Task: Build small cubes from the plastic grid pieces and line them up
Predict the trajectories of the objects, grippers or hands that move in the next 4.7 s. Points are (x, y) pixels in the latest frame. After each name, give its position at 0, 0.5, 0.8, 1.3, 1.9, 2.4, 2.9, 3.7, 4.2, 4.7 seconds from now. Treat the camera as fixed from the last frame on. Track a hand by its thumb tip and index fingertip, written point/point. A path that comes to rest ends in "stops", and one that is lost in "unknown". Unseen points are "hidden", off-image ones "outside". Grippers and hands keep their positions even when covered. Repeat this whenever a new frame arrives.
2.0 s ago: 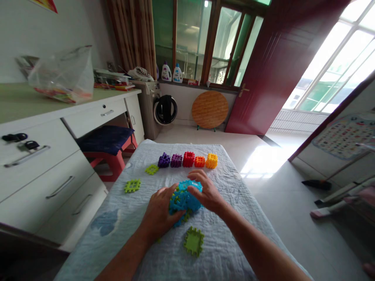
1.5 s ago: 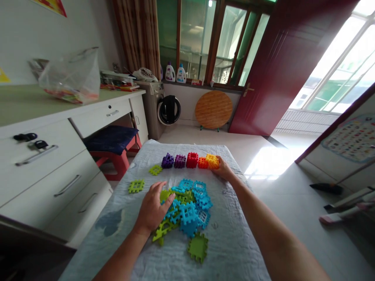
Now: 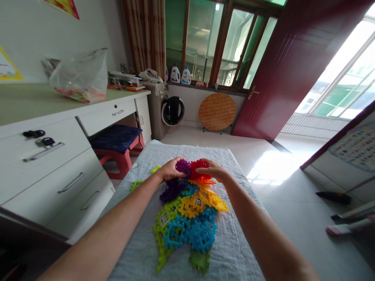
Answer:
pile of colorful plastic grid pieces: (189, 209) (189, 211) (189, 208) (193, 206) (196, 194) (188, 203) (187, 202) (190, 211) (183, 206) (190, 213)
stacked purple grid pieces: (180, 172) (171, 197) (166, 196) (167, 188) hidden hidden hidden hidden hidden hidden
stacked red and orange grid pieces: (200, 170) (205, 198) (207, 203) (204, 194) hidden hidden hidden hidden hidden hidden
left hand: (186, 177)/(187, 163) (179, 229)/(185, 196) (174, 262)/(173, 203) (190, 226)/(182, 188) (198, 196)/(181, 168) (171, 209)/(168, 183) (185, 232)/(174, 190) (177, 182)/(175, 169) (164, 182)/(155, 169) (187, 190)/(179, 161)
right hand: (196, 171)/(197, 167) (207, 218)/(203, 195) (215, 230)/(219, 186) (205, 217)/(209, 180) (212, 197)/(206, 179) (201, 185)/(202, 175) unknown

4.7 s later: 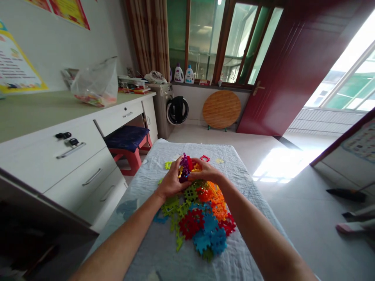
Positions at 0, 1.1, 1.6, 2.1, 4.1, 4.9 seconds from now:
pile of colorful plastic grid pieces: (195, 201) (194, 205) (191, 205) (189, 204) (188, 192) (187, 198)
left hand: (191, 182)/(183, 157) (192, 207)/(187, 177) (174, 193)/(171, 176) (176, 190)/(167, 170) (182, 190)/(170, 173) (187, 208)/(175, 179)
right hand: (189, 177)/(187, 162) (200, 200)/(201, 174) (193, 183)/(188, 174) (186, 177)/(188, 169) unknown

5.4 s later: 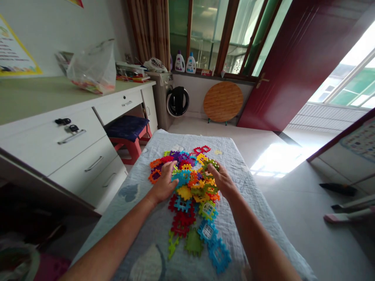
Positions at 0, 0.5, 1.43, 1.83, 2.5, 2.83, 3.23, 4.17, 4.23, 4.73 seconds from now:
pile of colorful plastic grid pieces: (190, 187) (188, 190) (187, 186) (186, 190) (183, 198) stops
left hand: (179, 178)/(178, 162) (169, 175)/(170, 165) (174, 151)/(173, 151) (181, 160)/(181, 158) (177, 155)/(178, 157) (181, 162)/(182, 167) (153, 162)/(158, 164) (155, 166)/(157, 167) stops
right hand: (207, 165)/(204, 166) (201, 174)/(200, 164) (200, 149)/(206, 144) (188, 160)/(189, 158) (212, 173)/(210, 169) (213, 172)/(213, 168) (212, 171)/(212, 167) (216, 170)/(212, 170) (217, 172)/(213, 169) (219, 174)/(218, 175)

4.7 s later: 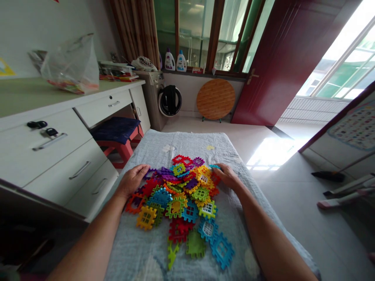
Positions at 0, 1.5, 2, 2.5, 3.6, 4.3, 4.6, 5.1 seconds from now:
yellow window grid piece: hidden (212, 171) (217, 175) hidden (224, 176) (220, 168) (220, 170) (232, 173)
blue window grid piece: (214, 168) (218, 173) (221, 181) stops
right hand: (214, 170)/(213, 171) (211, 173)/(210, 167) (219, 165)/(219, 169) (212, 179)/(202, 166) (221, 182)/(219, 170) (220, 169)/(220, 162) (217, 173)/(218, 165) (232, 178)/(229, 167)

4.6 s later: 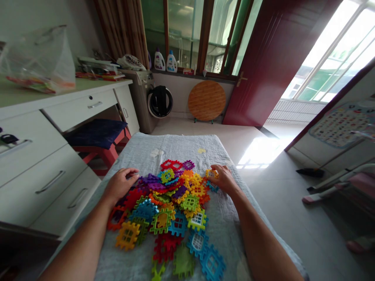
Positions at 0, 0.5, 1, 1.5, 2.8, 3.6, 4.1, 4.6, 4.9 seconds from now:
yellow window grid piece: (212, 174) (223, 177) (223, 177) (220, 156) stops
purple grid piece: (187, 165) (187, 165) (187, 165) (187, 165) (187, 165) (194, 166) (186, 175) (191, 176) (194, 176)
right hand: (209, 178)/(210, 169) (224, 182)/(220, 171) (224, 184)/(219, 175) (221, 162)/(218, 153) (215, 161)/(211, 154) (197, 170)/(196, 173) (195, 174)/(190, 176) unknown

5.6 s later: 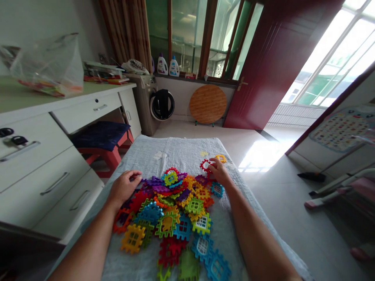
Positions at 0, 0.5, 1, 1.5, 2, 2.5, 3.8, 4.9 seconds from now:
red grid piece: (206, 165) (208, 167) (208, 170) (208, 170) (208, 170) (208, 169) (210, 159) (210, 159)
red grid piece: hidden hidden (217, 174) (221, 167) (219, 170) (210, 168) (210, 158) (210, 158)
right hand: (209, 166)/(208, 163) (213, 165)/(210, 161) (214, 183)/(215, 173) (220, 169)/(220, 167) (217, 176)/(219, 168) (209, 174)/(206, 166) (212, 157)/(209, 146) (209, 187)/(198, 177)

